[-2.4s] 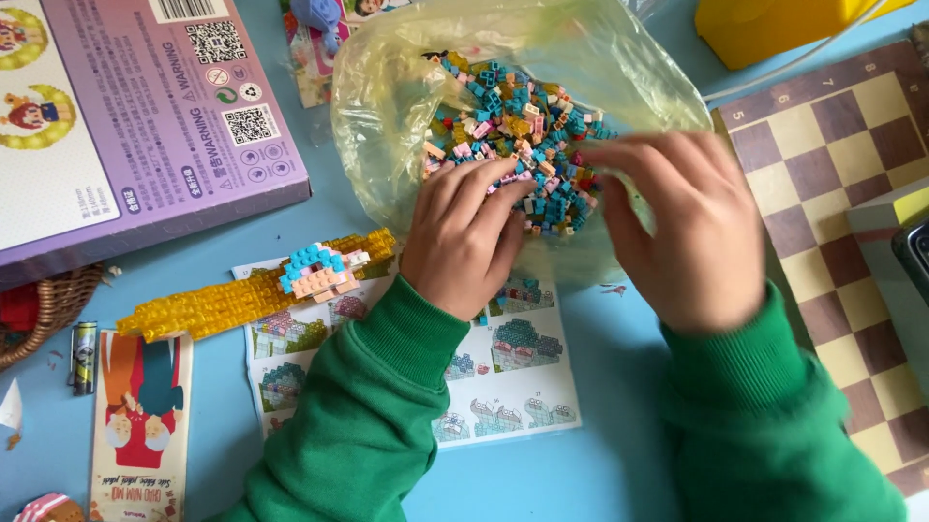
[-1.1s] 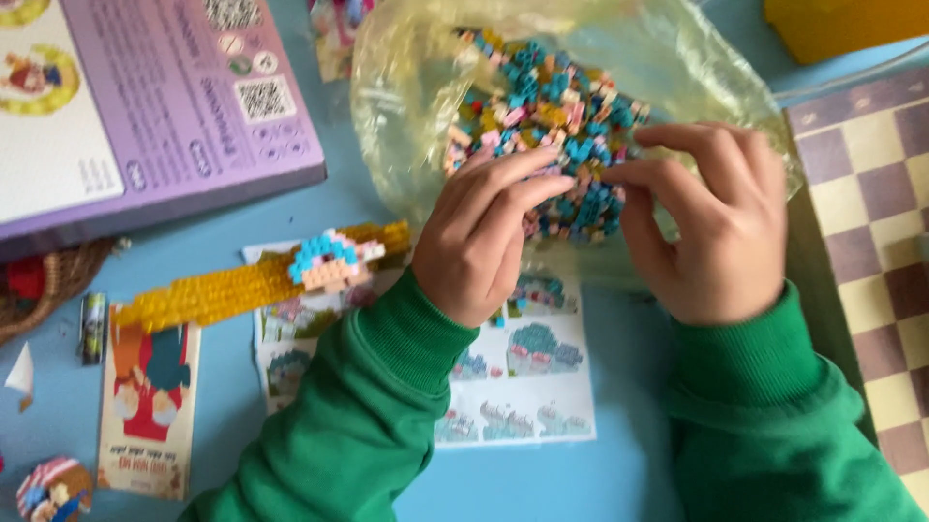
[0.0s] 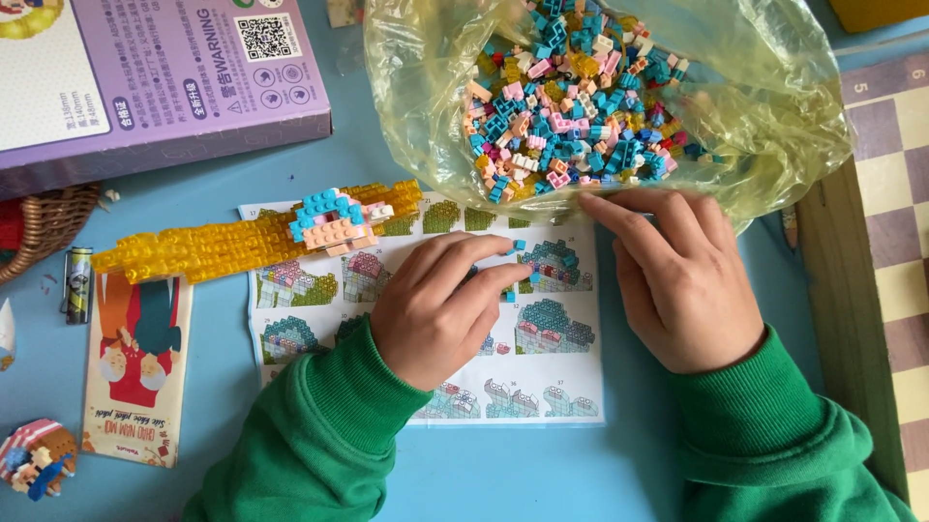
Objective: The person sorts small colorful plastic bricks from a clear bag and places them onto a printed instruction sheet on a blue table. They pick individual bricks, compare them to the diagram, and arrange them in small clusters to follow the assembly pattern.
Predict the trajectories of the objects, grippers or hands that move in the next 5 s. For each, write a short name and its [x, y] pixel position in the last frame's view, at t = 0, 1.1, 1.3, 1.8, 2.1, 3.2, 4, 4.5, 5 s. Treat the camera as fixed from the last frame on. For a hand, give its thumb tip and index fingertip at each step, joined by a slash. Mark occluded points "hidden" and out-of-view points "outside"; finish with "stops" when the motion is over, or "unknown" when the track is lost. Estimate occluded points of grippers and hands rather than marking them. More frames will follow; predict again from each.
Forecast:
small blue brick: hidden hidden hidden hidden hidden [553, 236] [542, 254] [540, 253] [484, 299]
square teal brick: hidden hidden hidden hidden hidden hidden hidden [628, 165] [531, 319]
left hand: [488, 274]/[522, 267] [487, 276]/[522, 275] [487, 276]/[522, 276] [492, 271]/[508, 276] [516, 245]/[542, 234] [537, 250]/[545, 213] [540, 262]/[532, 241] [536, 260]/[529, 240] [489, 300]/[477, 287]
right hand: [622, 233]/[587, 194] [601, 270]/[593, 269] [607, 266]/[595, 265] [625, 241]/[613, 205] [656, 202]/[646, 179] [561, 247]/[583, 208] [637, 152]/[630, 129] [621, 162]/[637, 146] [547, 314]/[549, 299]

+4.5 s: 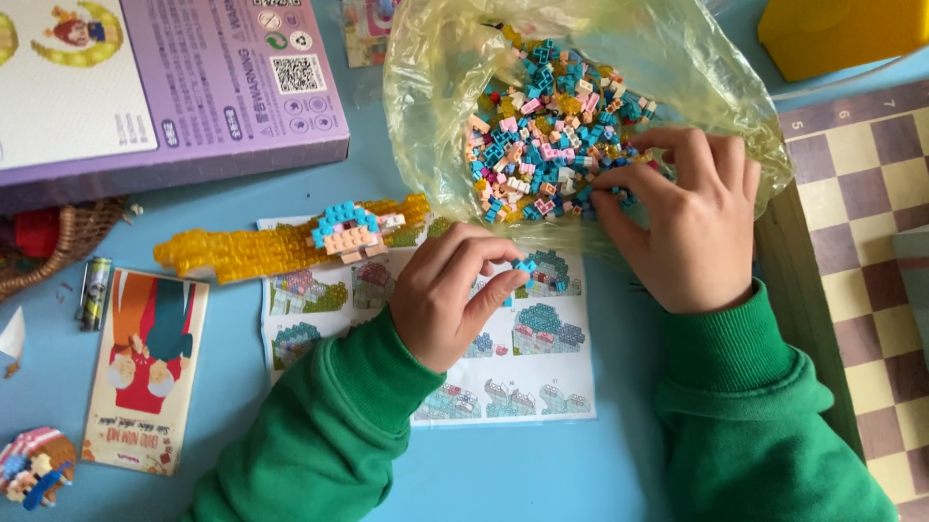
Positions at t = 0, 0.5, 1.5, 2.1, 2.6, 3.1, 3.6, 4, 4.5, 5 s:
small blue brick: [523, 267] [473, 312] [482, 325] stops
square teal brick: [599, 194] [514, 333] [530, 334] [539, 324] stops
left hand: [520, 274]/[513, 258] [477, 314]/[467, 303] [495, 338]/[477, 308] [490, 331]/[475, 309] [469, 327]/[482, 304] [503, 341]/[462, 321] [474, 323]/[476, 313] stops
right hand: [594, 192]/[607, 179] [531, 328]/[532, 313] [535, 347]/[544, 317] [547, 334]/[549, 304] stops

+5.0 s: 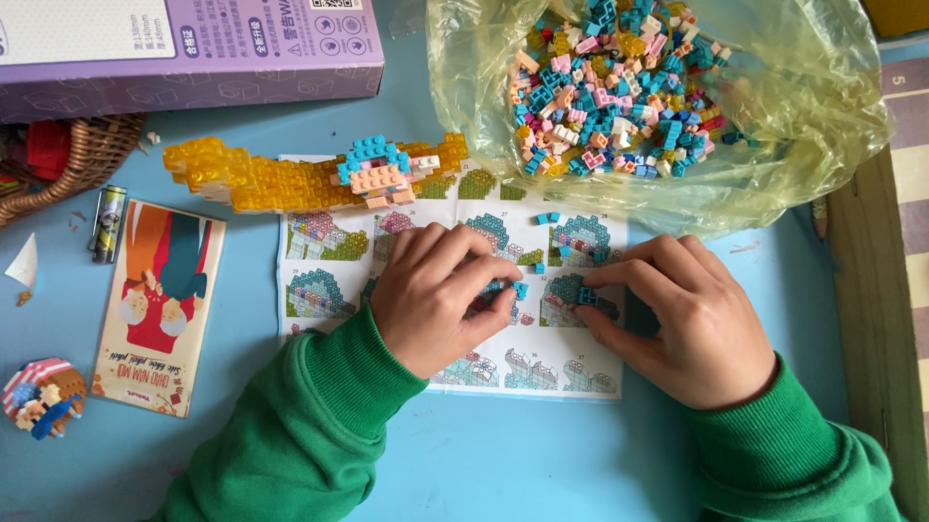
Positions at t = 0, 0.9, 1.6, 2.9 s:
left hand: [504, 284]/[511, 278] [525, 308]/[503, 280] [508, 295]/[506, 286] [514, 294]/[512, 284]
right hand: [583, 310]/[589, 276] [583, 312]/[588, 277] [585, 313]/[587, 281] [576, 265]/[588, 240]

